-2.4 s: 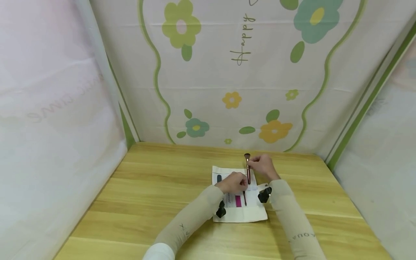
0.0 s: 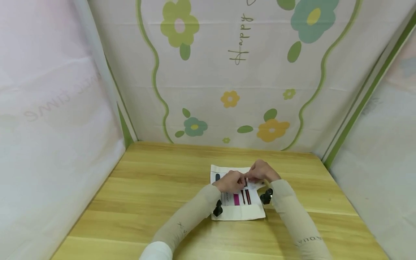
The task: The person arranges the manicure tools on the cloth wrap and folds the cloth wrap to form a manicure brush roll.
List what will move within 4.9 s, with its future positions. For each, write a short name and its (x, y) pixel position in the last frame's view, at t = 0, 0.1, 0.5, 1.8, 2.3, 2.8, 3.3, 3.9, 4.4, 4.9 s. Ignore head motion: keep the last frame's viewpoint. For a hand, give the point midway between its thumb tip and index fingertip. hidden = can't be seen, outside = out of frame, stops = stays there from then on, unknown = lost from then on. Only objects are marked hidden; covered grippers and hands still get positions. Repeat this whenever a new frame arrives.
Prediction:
white cloth wrap: (237, 194) (237, 194) (237, 194) (235, 192) (235, 188) (232, 187) (230, 189) (230, 190) (230, 189) (229, 186)
large makeup brush with dark red handle: (247, 191) (247, 190) (247, 190) (246, 184) (241, 173) (232, 172) (227, 176) stops
left hand: (243, 187) (238, 182) (213, 166) (210, 167) (200, 183) (199, 203) (199, 208) (202, 201) (202, 206) (202, 200)
right hand: (247, 179) (251, 176) (265, 183) (263, 205) (267, 181) (257, 168) (251, 169) (259, 186) (256, 209) (258, 202)

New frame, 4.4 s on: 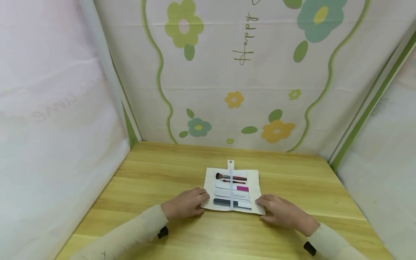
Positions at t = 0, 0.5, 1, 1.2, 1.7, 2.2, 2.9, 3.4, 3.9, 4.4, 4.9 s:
white cloth wrap: (233, 191) (233, 187) (232, 184) (233, 183) (234, 183) (234, 182) (232, 181) (232, 178) stops
left hand: (205, 207) (205, 201) (206, 187) (207, 186) (218, 188) (218, 191) (213, 188) (211, 176) (223, 177) stops
right hand: (260, 211) (262, 204) (260, 190) (259, 189) (259, 188) (257, 187) (254, 191) (254, 176) (254, 177) (239, 165) (232, 163)

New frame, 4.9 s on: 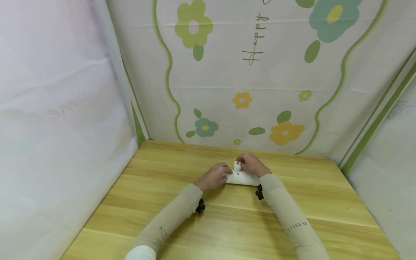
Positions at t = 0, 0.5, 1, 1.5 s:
right hand: (239, 164) (239, 170) (239, 173) (239, 176)

